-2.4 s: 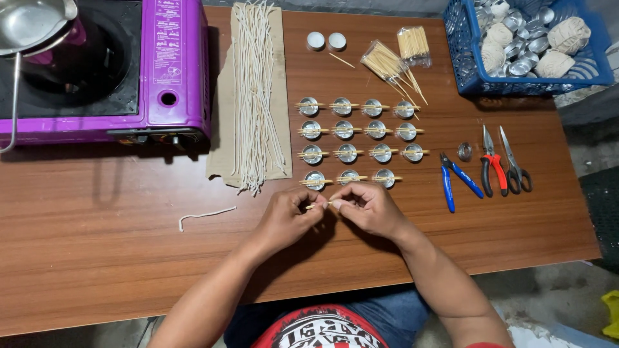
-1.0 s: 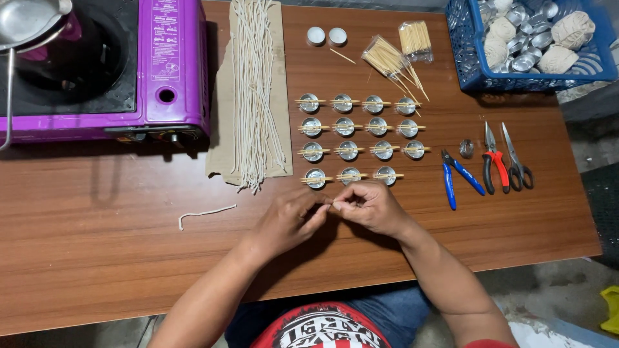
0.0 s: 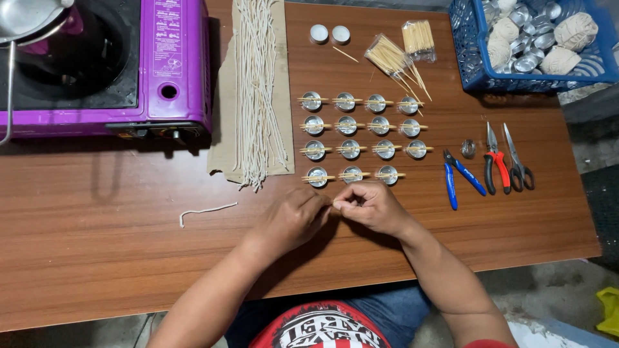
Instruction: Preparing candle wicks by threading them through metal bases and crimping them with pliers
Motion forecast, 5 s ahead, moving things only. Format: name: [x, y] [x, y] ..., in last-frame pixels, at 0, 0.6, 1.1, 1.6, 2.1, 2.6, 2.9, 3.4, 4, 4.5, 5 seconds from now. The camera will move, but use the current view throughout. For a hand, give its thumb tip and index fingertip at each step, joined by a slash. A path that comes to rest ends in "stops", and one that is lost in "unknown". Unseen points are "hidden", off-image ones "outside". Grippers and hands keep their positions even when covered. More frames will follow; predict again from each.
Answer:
wired pair of wooden toothpicks: [333, 205] [337, 205] [337, 203] [327, 203] [331, 202] [326, 204] [329, 201] [328, 200] [325, 192] [321, 191] [317, 182]
red and black needle-nose pliers: [494, 159] [494, 159] [494, 159] [494, 159] [494, 159] [494, 159] [494, 159] [494, 159] [496, 159] [493, 169] [351, 220]
left hand: [329, 211]/[326, 204] [328, 210]/[328, 207] [334, 210]/[331, 201] [330, 206]/[331, 201] [328, 205]/[331, 201] [336, 212]/[338, 204] [327, 208]/[331, 205] [322, 205]/[324, 200] [322, 198]/[321, 196] [315, 194]/[315, 198] [311, 189]/[312, 190]
right hand: [336, 207]/[336, 205] [339, 207]/[335, 206] [341, 206]/[338, 205] [338, 203]/[336, 203] [338, 202]/[336, 204] [339, 203]/[338, 205] [338, 202]/[337, 202] [398, 177]/[396, 170] [481, 167]/[491, 175] [506, 174]/[489, 179] [359, 221]/[347, 221]

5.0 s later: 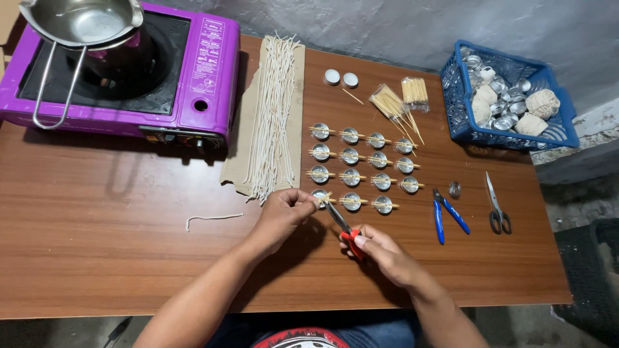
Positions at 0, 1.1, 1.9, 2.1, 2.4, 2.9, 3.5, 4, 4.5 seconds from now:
red and black needle-nose pliers: [351, 237] [338, 230] [347, 230] stops
left hand: [315, 206]/[317, 207] [315, 206]/[317, 201] [318, 208]/[320, 203] [317, 203]/[316, 206] [316, 210]/[318, 205] [315, 208]/[317, 203] [324, 209]/[325, 205] [328, 212]/[329, 208] [323, 211]/[324, 206]
right hand: [357, 240]/[345, 240] [341, 233]/[337, 243] [345, 238]/[345, 245] [344, 236]/[333, 236] [346, 239]/[346, 247] [343, 237]/[343, 244] [342, 236]/[340, 242] [344, 237]/[346, 245] [343, 237]/[341, 240]

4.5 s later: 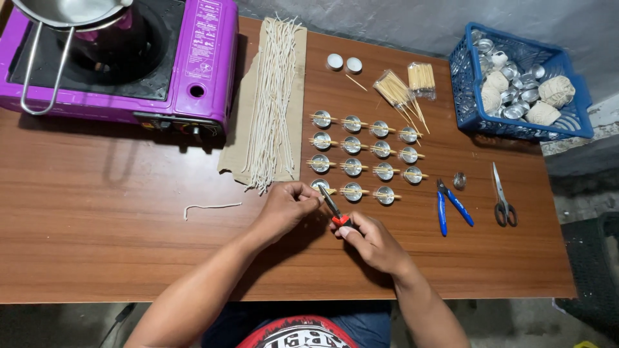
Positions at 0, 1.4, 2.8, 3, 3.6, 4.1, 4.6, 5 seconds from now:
red and black needle-nose pliers: [341, 221] [440, 195] [350, 231] [349, 232] [349, 230] [349, 226] stops
right hand: [342, 228]/[339, 231] [439, 203]/[436, 214] [359, 236]/[346, 237] [354, 235]/[354, 243] [354, 236]/[352, 247] [358, 233]/[360, 241] stops

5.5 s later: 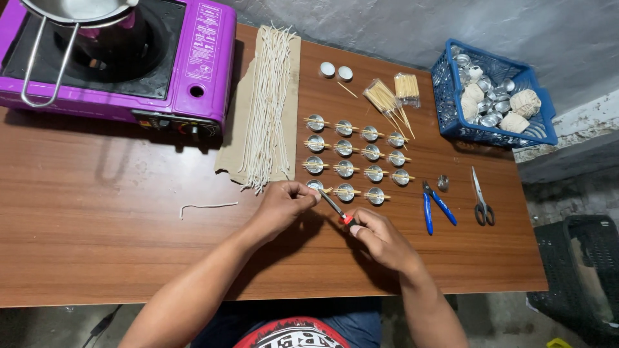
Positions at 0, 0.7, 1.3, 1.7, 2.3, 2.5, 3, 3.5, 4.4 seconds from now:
wired pair of wooden toothpicks: [321, 193] [321, 194] [324, 193] [324, 193] [324, 200] [326, 204] [324, 212] stops
red and black needle-nose pliers: [347, 218] [389, 211] [463, 190] stops
left hand: [318, 202]/[319, 196] [317, 197]/[318, 192] [322, 201]/[323, 197] [322, 201]/[322, 197] [323, 209]/[326, 204] [323, 212]/[327, 208] [325, 221]/[324, 217] [326, 222]/[324, 219] [321, 216]/[323, 211]
right hand: [356, 228]/[360, 235] [396, 222]/[394, 227] [455, 194]/[464, 196] [451, 196]/[462, 196] [377, 200]/[373, 190] [335, 208]/[330, 199] [330, 215]/[327, 211] stops

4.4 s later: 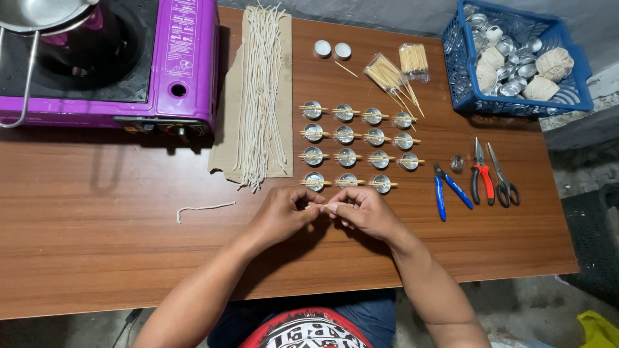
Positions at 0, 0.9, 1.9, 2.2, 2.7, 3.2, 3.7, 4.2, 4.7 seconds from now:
wired pair of wooden toothpicks: [324, 206] [322, 196] [337, 189] [341, 188] [338, 190] [330, 199] [328, 203] [327, 207] [326, 211]
short white wick piece: hidden hidden [290, 223] [289, 195] [313, 187] [317, 197] [317, 200] [318, 205] [320, 207]
left hand: [321, 211]/[324, 205] [306, 203]/[305, 194] [291, 230]/[284, 231] [286, 201]/[286, 194] [311, 196]/[309, 187] [316, 199]/[318, 195] [317, 201]/[319, 197] [317, 215]/[315, 204] [315, 219]/[314, 209]
right hand: [331, 209]/[328, 207] [333, 198]/[328, 194] [342, 193]/[338, 188] [342, 192]/[342, 185] [339, 200]/[334, 188] [336, 204]/[333, 201] [332, 207]/[330, 204] [331, 211]/[331, 207] [331, 215]/[327, 209]

